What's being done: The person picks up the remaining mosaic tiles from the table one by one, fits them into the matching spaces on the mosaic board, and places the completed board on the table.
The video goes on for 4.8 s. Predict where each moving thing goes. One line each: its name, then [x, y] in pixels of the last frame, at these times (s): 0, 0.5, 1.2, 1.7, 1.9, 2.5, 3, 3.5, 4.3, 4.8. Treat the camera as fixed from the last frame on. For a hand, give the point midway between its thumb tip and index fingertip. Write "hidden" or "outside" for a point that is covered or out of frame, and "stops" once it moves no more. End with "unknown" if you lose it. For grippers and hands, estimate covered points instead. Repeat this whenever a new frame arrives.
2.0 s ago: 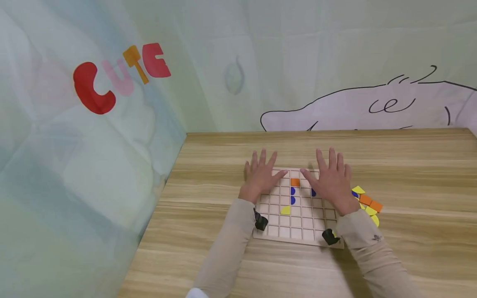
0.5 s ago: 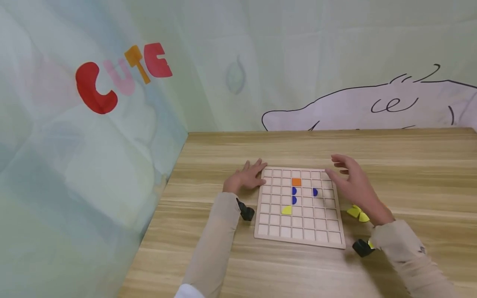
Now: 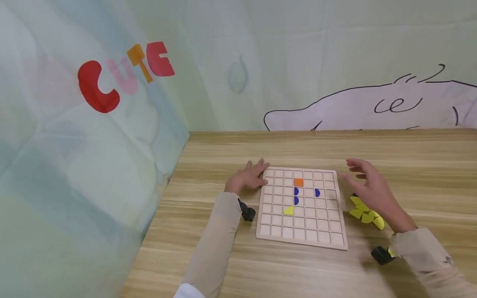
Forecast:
yellow quarter-circle tile: [361, 191] [361, 191] [361, 191] [361, 191] [361, 191] [361, 191] [359, 189] [358, 186] [357, 184] [354, 181]
right hand: [333, 167] [339, 168] [347, 173] [352, 181] [351, 188] [350, 191] [349, 190] [349, 188] [350, 183] [346, 181]

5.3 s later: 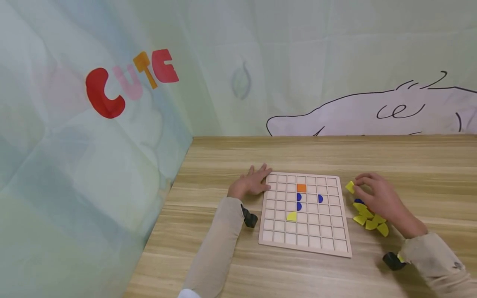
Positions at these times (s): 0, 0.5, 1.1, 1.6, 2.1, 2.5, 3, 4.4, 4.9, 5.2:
yellow quarter-circle tile: [350, 187] [342, 191] [332, 196] [324, 200] [318, 207] [314, 211] [306, 215] [301, 218] stops
right hand: [343, 186] [332, 190] [324, 196] [316, 201] [310, 206] [305, 210] [298, 213] [292, 216] stops

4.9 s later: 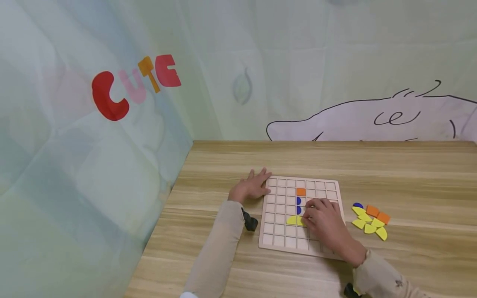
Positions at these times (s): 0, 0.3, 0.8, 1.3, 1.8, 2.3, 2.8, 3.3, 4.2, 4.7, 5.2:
yellow quarter-circle tile: [359, 223] [359, 223] [359, 223] [359, 223] [359, 223] [359, 223] [359, 223] [359, 223] [356, 224] [349, 217] [339, 211]
right hand: [293, 220] [293, 219] [293, 219] [302, 215] [315, 215] [331, 218] [346, 223] [347, 223] [346, 222] [340, 216] [329, 212]

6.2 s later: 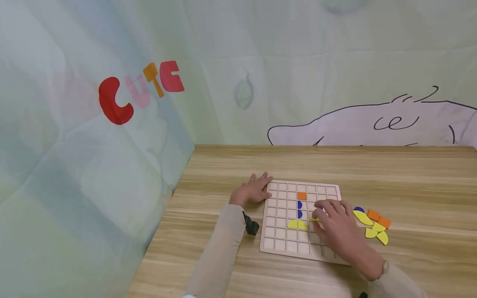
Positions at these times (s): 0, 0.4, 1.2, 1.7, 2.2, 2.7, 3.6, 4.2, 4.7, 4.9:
yellow quarter-circle tile: [314, 220] [306, 222] [293, 230] stops
right hand: [304, 220] [296, 222] [284, 230] [283, 235] [283, 237] [283, 235] [282, 233] [284, 231] [288, 226] [295, 224]

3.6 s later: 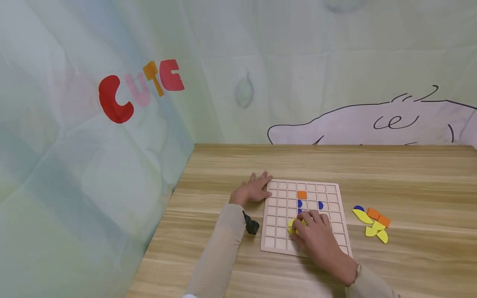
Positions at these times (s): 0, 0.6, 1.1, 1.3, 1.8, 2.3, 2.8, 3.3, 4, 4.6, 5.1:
yellow quarter-circle tile: [370, 232] [370, 232] [370, 232] [370, 232] [370, 232] [370, 232] [370, 232] [371, 231] [366, 224] [349, 216] [331, 216]
right hand: [282, 232] [284, 230] [288, 225] [295, 223] [315, 220] [344, 223] [360, 231] [359, 232] [354, 224] [338, 216] [321, 218]

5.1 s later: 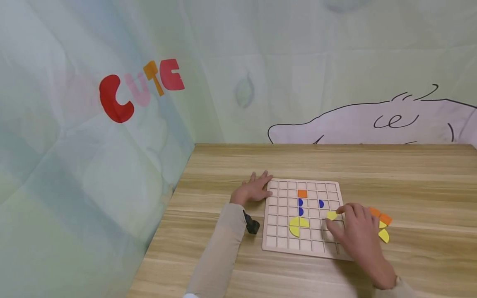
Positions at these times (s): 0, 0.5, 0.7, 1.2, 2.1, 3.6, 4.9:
yellow quarter-circle tile: [332, 215] [317, 225] [312, 229] [306, 231] stops
right hand: [322, 217] [307, 225] [302, 229] [297, 232] [299, 233] [356, 219] [346, 206]

